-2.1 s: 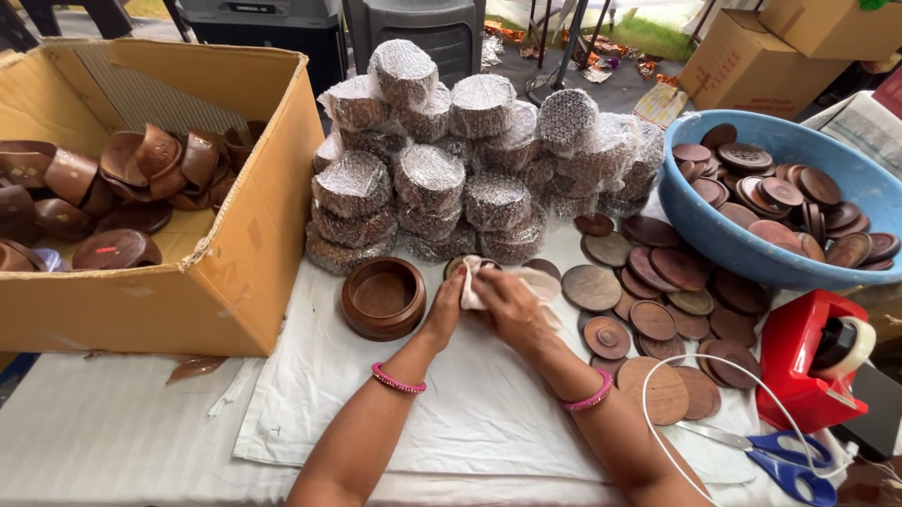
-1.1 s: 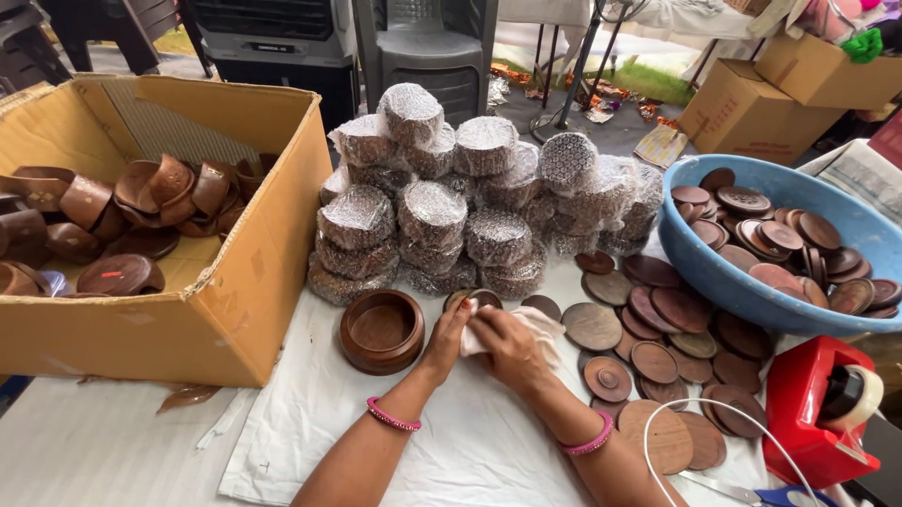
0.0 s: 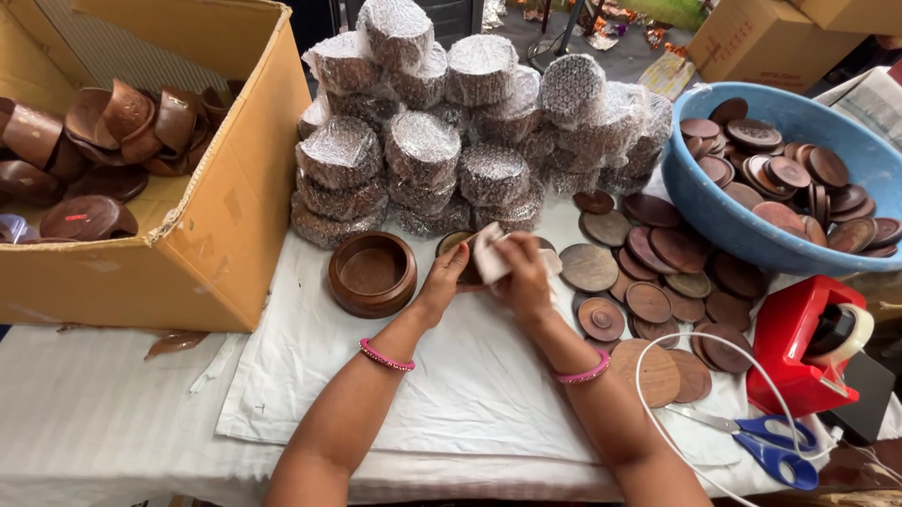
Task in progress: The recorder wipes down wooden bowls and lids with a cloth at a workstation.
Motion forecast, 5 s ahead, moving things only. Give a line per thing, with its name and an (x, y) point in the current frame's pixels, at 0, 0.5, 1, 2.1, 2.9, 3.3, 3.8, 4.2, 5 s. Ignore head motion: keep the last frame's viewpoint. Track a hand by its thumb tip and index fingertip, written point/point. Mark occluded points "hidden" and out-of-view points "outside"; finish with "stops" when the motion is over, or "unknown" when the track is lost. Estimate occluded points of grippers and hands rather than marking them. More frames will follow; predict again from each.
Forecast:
left hand: (461, 243)/(481, 233) (466, 248)/(481, 236) (472, 262)/(471, 241) (476, 278)/(473, 261) (475, 272)/(469, 254) (479, 268)/(470, 254) (475, 267)/(469, 250) (474, 265)/(468, 252) (474, 276)/(469, 261)

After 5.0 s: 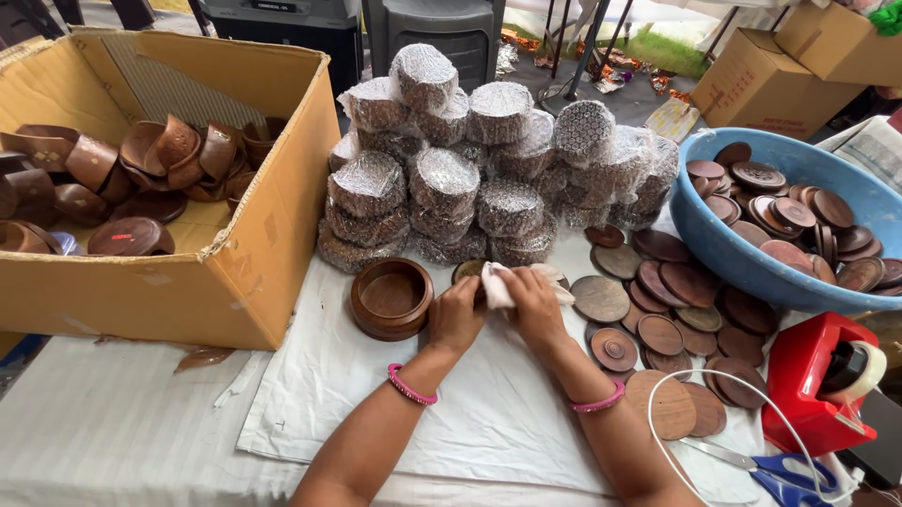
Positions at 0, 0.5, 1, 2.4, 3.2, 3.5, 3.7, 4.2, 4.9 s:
white wiping cloth: (502, 284) (513, 283) (512, 266) (500, 273) (493, 298) (488, 288) (486, 289) (497, 290) (497, 287)
round dark wooden lid: (481, 292) (486, 285) (486, 278) (482, 280) (480, 275) (477, 275) (472, 275) (472, 280) (484, 272)
left hand: (486, 301)/(481, 286) (491, 290)/(481, 277) (488, 281)/(491, 266) (460, 263)/(492, 264) (455, 261)/(478, 249) (448, 260)/(488, 258) (448, 262)/(483, 258) (446, 259)/(481, 251) (459, 269)/(474, 248)
right hand: (504, 299)/(498, 269) (509, 291)/(506, 269) (512, 287)/(515, 253) (490, 292)/(498, 252) (484, 316)/(487, 285) (489, 309)/(491, 261) (486, 309)/(489, 266) (498, 307)/(490, 285) (484, 310)/(478, 278)

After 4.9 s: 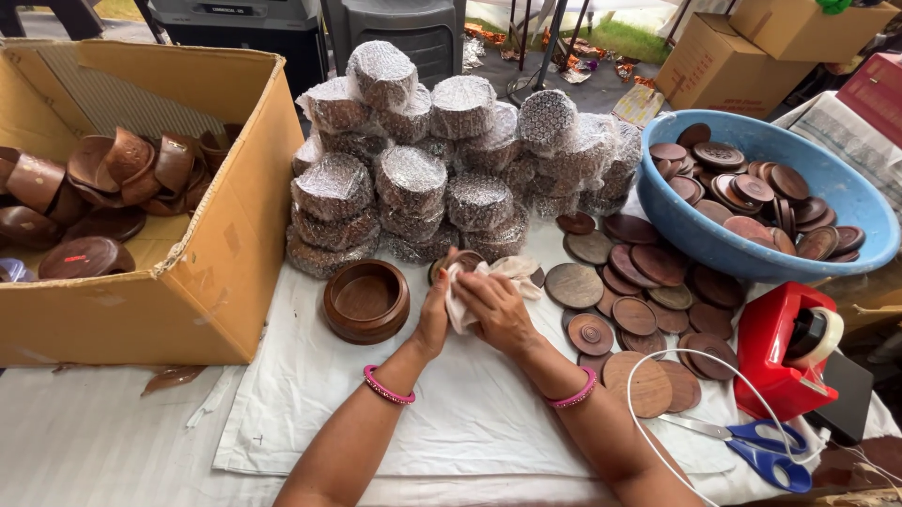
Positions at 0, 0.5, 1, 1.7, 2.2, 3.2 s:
white wiping cloth: (479, 286) (476, 293) (478, 292) (480, 282) (481, 282) (500, 293)
round dark wooden lid: (465, 272) (460, 271) (460, 273) (460, 270) (458, 268) (393, 271)
left hand: (440, 270)/(454, 248) (435, 270)/(449, 247) (435, 268)/(457, 249) (436, 266)/(453, 246) (437, 267)/(452, 245) (396, 259)/(396, 245)
right hand: (468, 310)/(459, 278) (470, 324)/(455, 301) (468, 329)/(447, 298) (472, 303)/(472, 275) (478, 302)/(475, 272) (482, 313)/(472, 304)

